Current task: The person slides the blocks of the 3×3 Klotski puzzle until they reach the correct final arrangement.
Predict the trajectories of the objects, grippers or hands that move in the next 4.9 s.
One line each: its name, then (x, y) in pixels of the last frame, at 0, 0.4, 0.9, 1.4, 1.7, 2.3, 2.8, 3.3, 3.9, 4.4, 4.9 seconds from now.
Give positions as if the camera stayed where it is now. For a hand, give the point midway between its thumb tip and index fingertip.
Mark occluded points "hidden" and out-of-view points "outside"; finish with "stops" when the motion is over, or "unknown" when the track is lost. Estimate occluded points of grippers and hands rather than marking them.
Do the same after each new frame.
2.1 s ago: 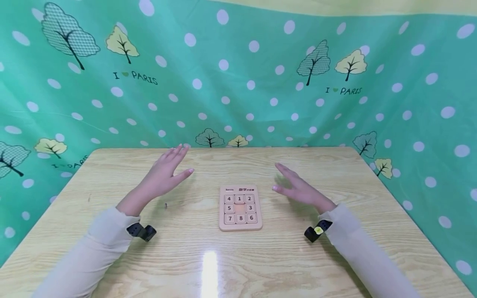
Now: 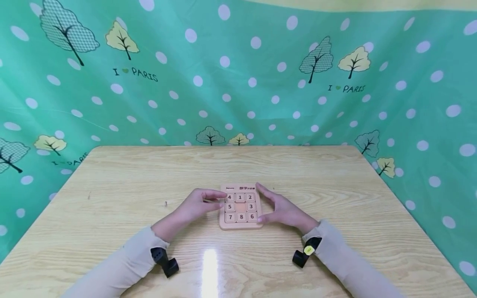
number 5 tile: (230, 207) (230, 207) (230, 207) (230, 206) (232, 207) (241, 207) stops
left hand: (222, 202) (220, 204) (223, 206) (224, 208) (226, 209) (235, 209) (235, 209) (231, 218) (228, 220) (224, 220) (225, 215)

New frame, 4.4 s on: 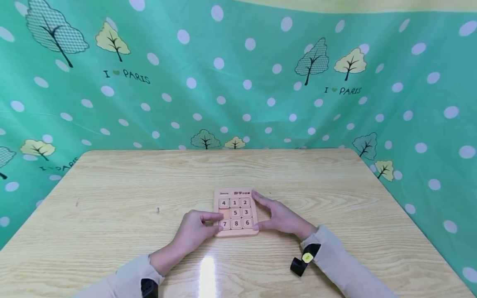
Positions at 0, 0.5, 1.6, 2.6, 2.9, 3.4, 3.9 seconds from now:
number 7 tile: (224, 223) (225, 221) (225, 213) hidden hidden hidden hidden
left hand: (219, 226) (220, 221) (220, 214) (237, 224) stops

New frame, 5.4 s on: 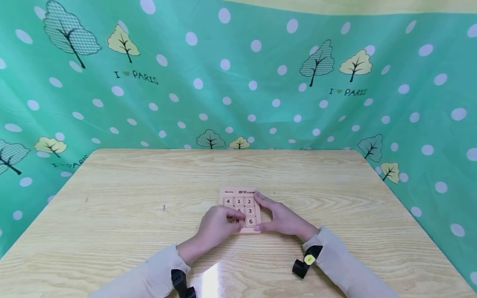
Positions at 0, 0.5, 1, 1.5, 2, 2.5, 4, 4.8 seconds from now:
number 6 tile: (250, 221) (250, 221) (250, 221) (250, 221) (250, 221) (250, 222) (244, 221) (239, 222)
left hand: (241, 223) (235, 224) (232, 224) (237, 226) (250, 223) (253, 222) (246, 223) (243, 223)

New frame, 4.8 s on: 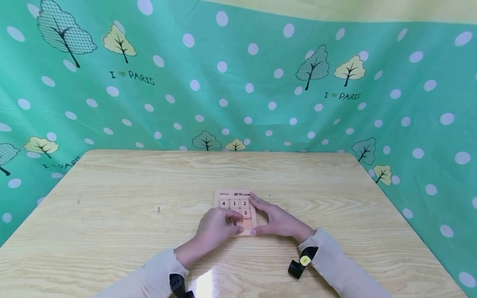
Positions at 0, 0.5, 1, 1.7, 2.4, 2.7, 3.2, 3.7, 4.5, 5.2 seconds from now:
number 3 tile: (245, 213) (245, 213) (245, 213) (245, 213) (245, 213) (245, 213) (245, 220) (246, 224) stops
left hand: (239, 225) (241, 213) (239, 213) (240, 214) (239, 213) (240, 214) (240, 219) (240, 223) (240, 206) (240, 206)

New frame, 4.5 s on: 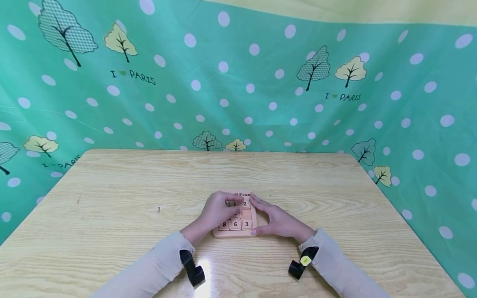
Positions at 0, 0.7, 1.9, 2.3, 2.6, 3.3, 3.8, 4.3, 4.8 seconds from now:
number 2 tile: (244, 204) (245, 206) (246, 214) stops
number 1 tile: (235, 204) (235, 204) (235, 204) (235, 204) (235, 204) (236, 204) (240, 204) (244, 204) (245, 204)
left hand: (240, 206) (241, 206) (237, 204) (230, 201) (228, 204) (229, 205) (233, 205) (238, 205) (228, 202)

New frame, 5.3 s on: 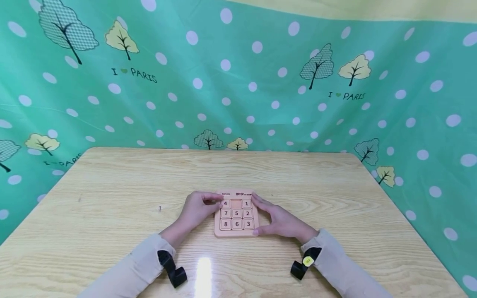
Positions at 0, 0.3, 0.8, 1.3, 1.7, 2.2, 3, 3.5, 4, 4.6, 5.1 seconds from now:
number 4 tile: (226, 204) (225, 204) (226, 204) (231, 204) (235, 204) stops
left hand: (220, 203) (219, 204) (220, 205) (224, 205) (230, 206) (226, 209) (221, 215) (219, 215) (220, 211) (221, 207) (220, 205)

